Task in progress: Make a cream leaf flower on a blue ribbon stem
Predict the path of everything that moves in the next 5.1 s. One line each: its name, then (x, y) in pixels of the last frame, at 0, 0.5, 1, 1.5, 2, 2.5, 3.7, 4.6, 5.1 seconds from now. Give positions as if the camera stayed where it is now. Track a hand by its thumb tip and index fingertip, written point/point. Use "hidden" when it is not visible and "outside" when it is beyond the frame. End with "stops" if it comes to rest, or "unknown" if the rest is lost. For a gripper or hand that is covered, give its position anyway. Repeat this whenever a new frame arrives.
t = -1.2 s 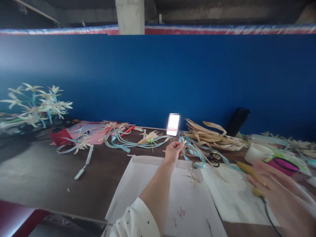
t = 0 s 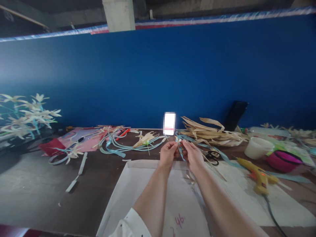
right hand: (182, 141)/(181, 142) (182, 141)/(182, 143) (182, 142)/(182, 143) (183, 142)/(181, 143) (183, 142)/(181, 143) (182, 142)/(181, 143) (182, 142)/(181, 144) (183, 141)/(183, 142) (187, 140)/(188, 139)

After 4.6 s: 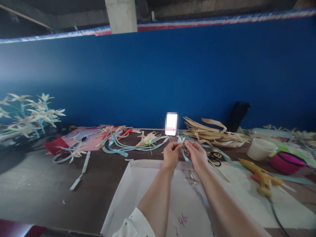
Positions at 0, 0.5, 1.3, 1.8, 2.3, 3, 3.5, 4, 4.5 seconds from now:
small cream leaf petal: hidden hidden hidden hidden hidden (192, 177) (190, 153) (190, 149) (194, 149)
right hand: (186, 141)/(185, 142) (189, 140)/(190, 140) (194, 135)/(195, 134) (195, 175)/(193, 173) (196, 171)/(193, 172) (197, 178)/(194, 180) (191, 156)/(190, 153) (191, 149)/(190, 147) (193, 149)/(195, 151)

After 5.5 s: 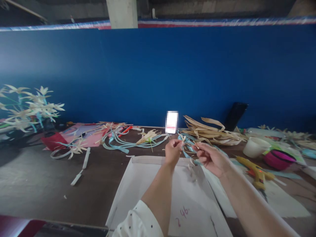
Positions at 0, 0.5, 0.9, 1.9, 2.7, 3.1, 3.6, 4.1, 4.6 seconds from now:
cream leaf flower on blue ribbon stem: (182, 140) (182, 139) (182, 140) (183, 140) (193, 148) (190, 146) (190, 144) stops
small cream leaf petal: (195, 144) (195, 143) (184, 142) (207, 141) (209, 141) (201, 142) (194, 144) (194, 141) hidden
left hand: (183, 141)/(183, 143) (183, 142)/(183, 143) (182, 142)/(182, 142) (183, 143)/(183, 144) (191, 150)/(193, 149) (189, 146)/(189, 146) (188, 144)/(188, 145) stops
right hand: (198, 144)/(196, 144) (197, 143)/(196, 145) (185, 142)/(185, 145) (210, 142)/(210, 142) (213, 141)/(213, 141) (202, 142)/(201, 143) (195, 144)/(196, 142) (195, 143)/(195, 141) (194, 143)/(193, 141)

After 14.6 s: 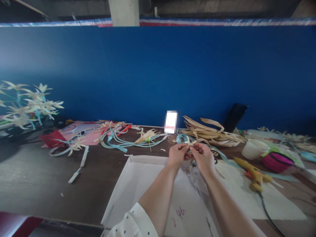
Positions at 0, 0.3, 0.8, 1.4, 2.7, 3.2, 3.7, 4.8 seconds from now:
yellow hot glue gun: (253, 172) (253, 172) (253, 172) (253, 172) (253, 172) hidden hidden (215, 153)
right hand: (190, 146)/(194, 144) (190, 146)/(193, 144) (193, 144)/(191, 146) (193, 144)/(194, 147) (210, 143)/(210, 141) unknown

